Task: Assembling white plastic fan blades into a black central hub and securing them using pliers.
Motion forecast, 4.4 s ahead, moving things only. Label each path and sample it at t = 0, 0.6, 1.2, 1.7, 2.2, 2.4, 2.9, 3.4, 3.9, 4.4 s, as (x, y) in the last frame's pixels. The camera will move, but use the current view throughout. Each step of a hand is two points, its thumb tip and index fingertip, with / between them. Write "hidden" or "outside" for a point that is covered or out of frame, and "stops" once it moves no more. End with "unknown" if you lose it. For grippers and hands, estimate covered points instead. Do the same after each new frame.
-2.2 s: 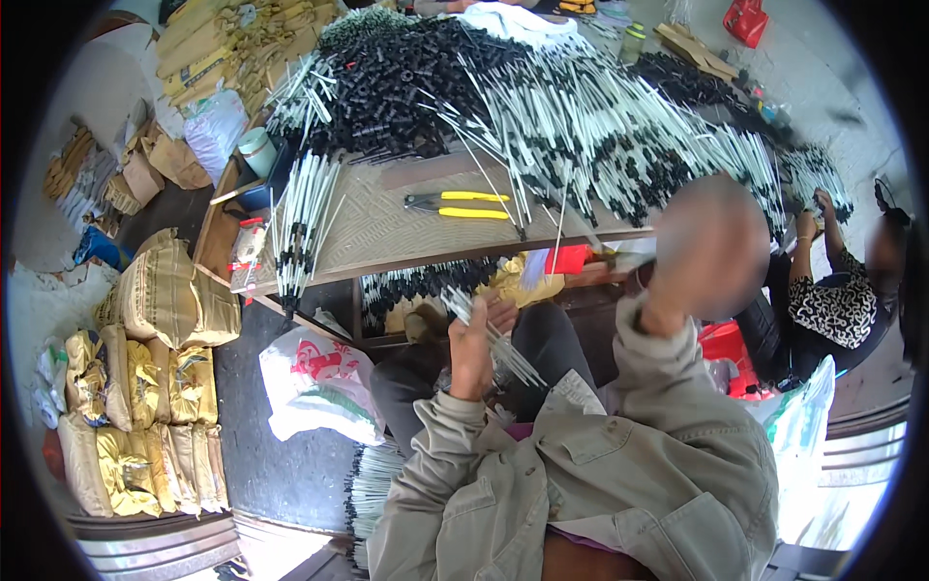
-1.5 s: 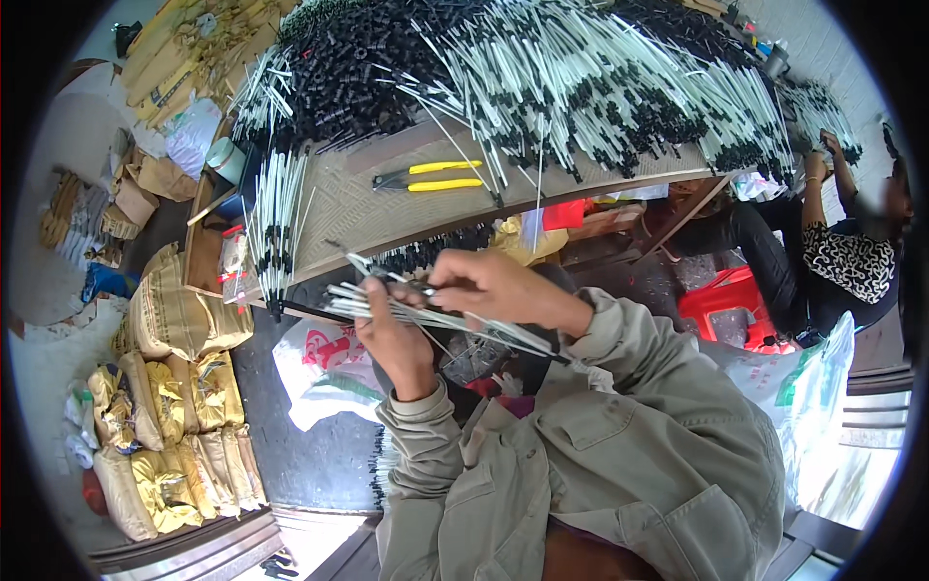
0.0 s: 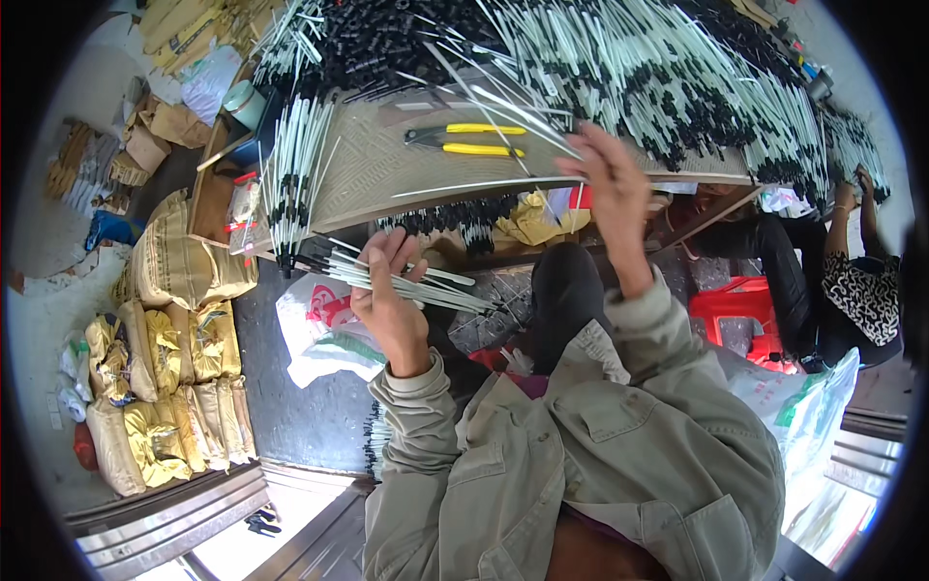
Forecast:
bundle of white ribs with black tips: (404, 283) (410, 289) (437, 307) (379, 348) (399, 316) (459, 300) (418, 295) (380, 284) (413, 290) (496, 271)
left hand: (373, 248)/(383, 231) (376, 265)/(386, 245) (368, 287)/(391, 256) (258, 380)/(254, 345) (408, 307)/(424, 283) (471, 293)/(492, 282) (414, 283)/(436, 268) (380, 267)/(382, 250) (401, 272)/(417, 255) (494, 237)/(512, 233)
right hand: (577, 151)/(571, 127) (686, 165)/(687, 129) (603, 345)/(585, 340) (559, 260)/(556, 247) (497, 163)/(496, 161) (496, 50)/(499, 48) outside (447, 192)/(443, 177) (489, 19)/(502, 18) (596, 14)/(578, 20)

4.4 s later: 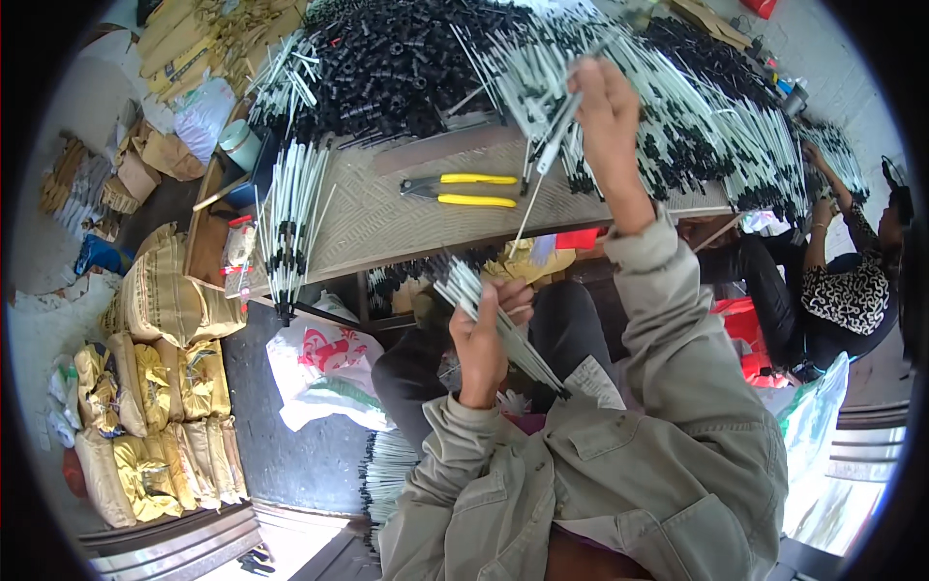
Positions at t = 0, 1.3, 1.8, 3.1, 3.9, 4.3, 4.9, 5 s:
bundle of white ribs with black tips: (491, 320) (459, 332) (460, 329) (516, 336) (433, 326) (441, 317) (411, 245) (412, 241)
yellow-handled pliers: (459, 189) (459, 189) (459, 189) (459, 189) (459, 189) (459, 189) (497, 178) (511, 183)
left hand: (488, 287)/(504, 282) (452, 319)/(453, 302) (459, 316)/(462, 302) (544, 344)/(549, 329) (464, 335)/(474, 283) (412, 329)/(471, 312) (432, 268)/(443, 256) (434, 266)/(446, 253)
right hand: (583, 66)/(566, 71) (469, 171)/(471, 158) (531, 113)/(537, 110) (529, 333)/(520, 316) (532, 369)/(450, 406) (472, 220)/(411, 236) (498, 152)/(495, 141) (460, 115)/(462, 116)

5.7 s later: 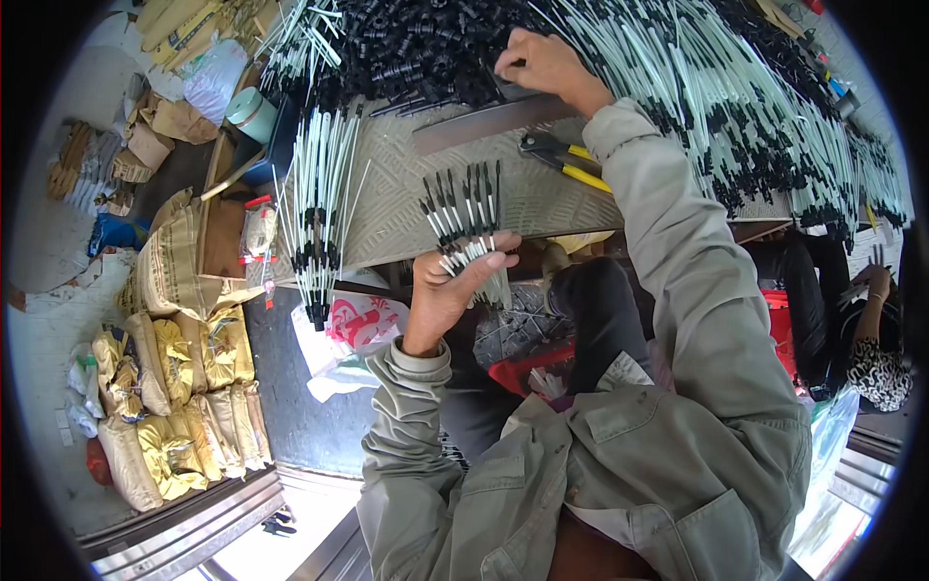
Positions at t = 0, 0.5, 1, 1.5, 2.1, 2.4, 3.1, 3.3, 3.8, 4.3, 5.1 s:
bundle of white ribs with black tips: (467, 240) (464, 236) (464, 237) (450, 236) (452, 237) (449, 234) (439, 235) (441, 234) (438, 227) (441, 229) (458, 256)
thin metal wire: hidden (488, 222) (484, 224) (477, 225) (476, 231) (473, 229) (475, 230) (479, 226) (446, 238) (440, 245) (450, 242)
left hand: (497, 258)/(503, 236) (486, 248)/(493, 227) (483, 256)/(483, 233) (478, 259)/(466, 237) (477, 258)/(469, 244) (466, 257)/(462, 249) (462, 262)/(455, 239) (463, 261)/(453, 235) (457, 255)/(454, 239) (459, 257)/(458, 243) (466, 280)/(464, 241)
right hand: (508, 73)/(505, 69) (519, 228)/(508, 213) (514, 230)/(515, 215) (517, 236)/(511, 220) (498, 231)/(498, 219) (493, 234)/(497, 219) (510, 242)/(508, 224) (517, 235)/(515, 216) (502, 240)/(480, 225) (497, 243)/(472, 231) (474, 239)/(453, 222)

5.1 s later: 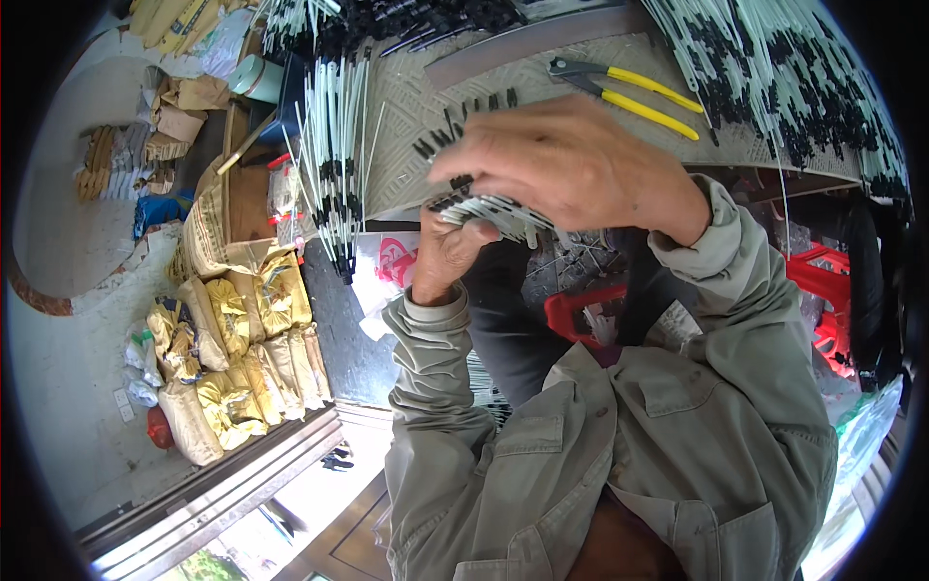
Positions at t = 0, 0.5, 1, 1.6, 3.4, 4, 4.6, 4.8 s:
bundle of white ribs with black tips: (479, 200) (478, 179) (494, 189) (485, 175) (486, 176) (490, 180) stops
thin metal wire: (453, 193) (485, 172) (506, 219) (492, 170) (489, 186) (487, 190) (478, 193) (478, 190)
thin metal wire: hidden hidden hidden hidden (474, 125) (469, 130) (452, 137) (451, 136)
left hand: (486, 230)/(488, 182) (515, 208)/(526, 189) (538, 232)/(546, 196) (520, 201)/(534, 180) (523, 207)/(535, 186) stops
right hand: (485, 186)/(451, 171) outside outside (510, 100)/(512, 94) (512, 131)/(483, 118) (496, 140)/(483, 124) (473, 141)/(460, 130) (472, 138)/(470, 120)

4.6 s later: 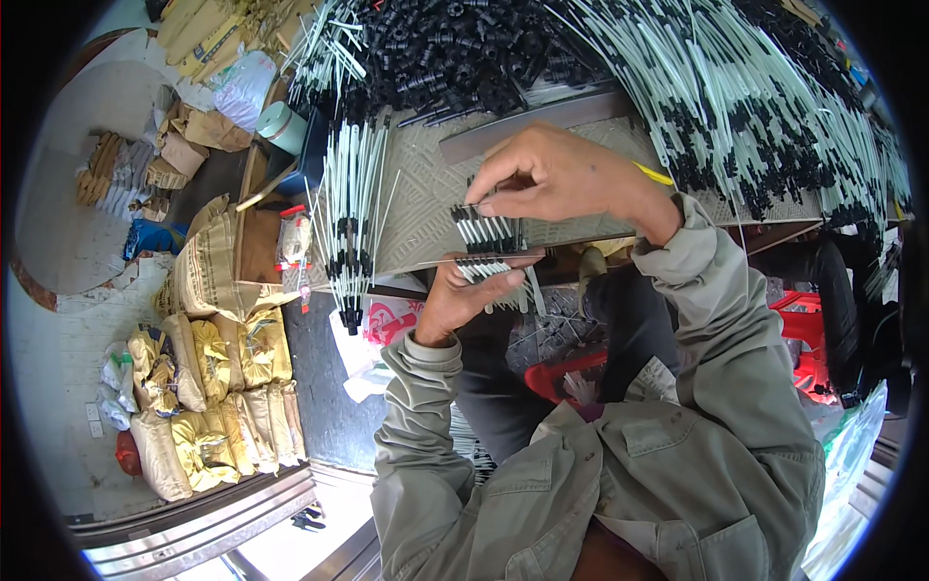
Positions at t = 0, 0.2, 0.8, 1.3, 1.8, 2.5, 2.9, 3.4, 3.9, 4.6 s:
bundle of white ribs with black tips: (491, 254) (490, 252) (491, 250) (485, 252) (488, 260) (497, 247) (504, 262) (509, 268) stops
thin metal wire: (483, 259) (483, 256) (484, 259) (474, 261) (480, 262) (492, 265) (517, 312) (516, 290) (522, 282) (525, 287)
left hand: (520, 277)/(529, 252) (520, 276)/(528, 252) (517, 276)/(526, 255) (506, 282)/(518, 263) (514, 284)/(523, 260) (524, 286)/(533, 262) (535, 308)/(547, 284) (471, 354)/(457, 292) (505, 306)/(520, 221) (501, 296)/(519, 220)
right hand: (488, 212)/(477, 203) (487, 210)/(485, 194) (472, 223)/(462, 206) (479, 230)/(457, 215) (472, 231)/(463, 213) (529, 211)/(506, 185) (504, 248)/(481, 222) (501, 211)/(479, 179) (517, 83)/(521, 83) (521, 94)/(517, 87)

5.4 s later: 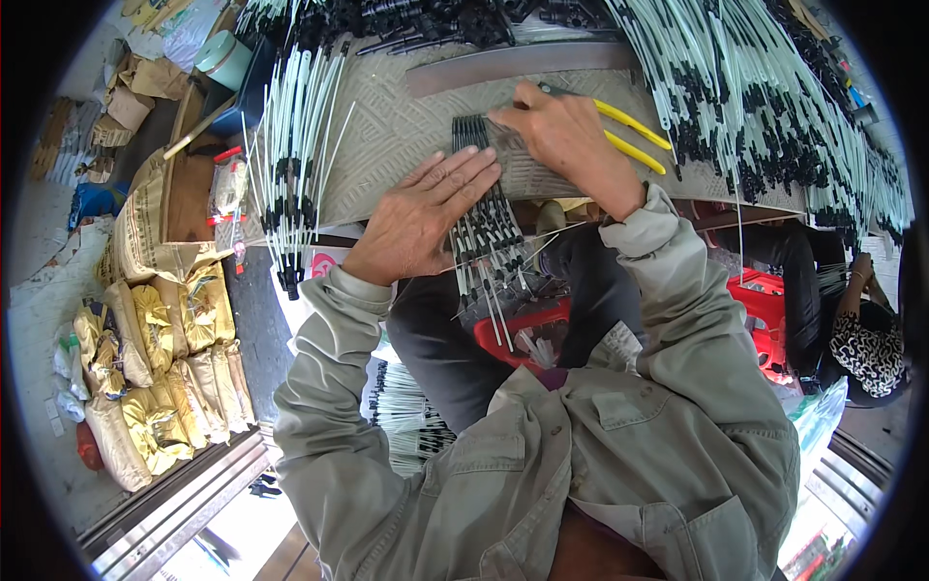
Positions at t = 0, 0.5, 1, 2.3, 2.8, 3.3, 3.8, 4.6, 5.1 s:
bundle of white ribs with black tips: (486, 225) (484, 220) (481, 227) (501, 198) (490, 202) (631, 286) (601, 317) (612, 326) (596, 359)
thin metal wire: (508, 244) (509, 244) (502, 247) (521, 164) (512, 176) (610, 309) hidden hidden hidden
thin metal wire: hidden hidden hidden (514, 140) (496, 156) (669, 228) (600, 247) (629, 277) (588, 303)
black plastic hub: hidden hidden hidden hidden hidden hidden hidden (498, 171) (527, 312)
left hand: (457, 245)/(499, 166) (454, 243)/(500, 163) (492, 273)/(506, 179) (516, 220)/(495, 163) (490, 221)/(477, 173) (611, 328)/(613, 275) (545, 302)/(538, 287) (481, 150)/(500, 148) (511, 304)/(525, 295)
right hand: (521, 121)/(501, 115) (497, 111)/(488, 100) (525, 118)/(522, 108) (573, 229)/(606, 149) (470, 233)/(448, 192) (611, 305)/(583, 269) (578, 285)/(566, 287) (594, 317)/(582, 327) (577, 355)/(560, 337)

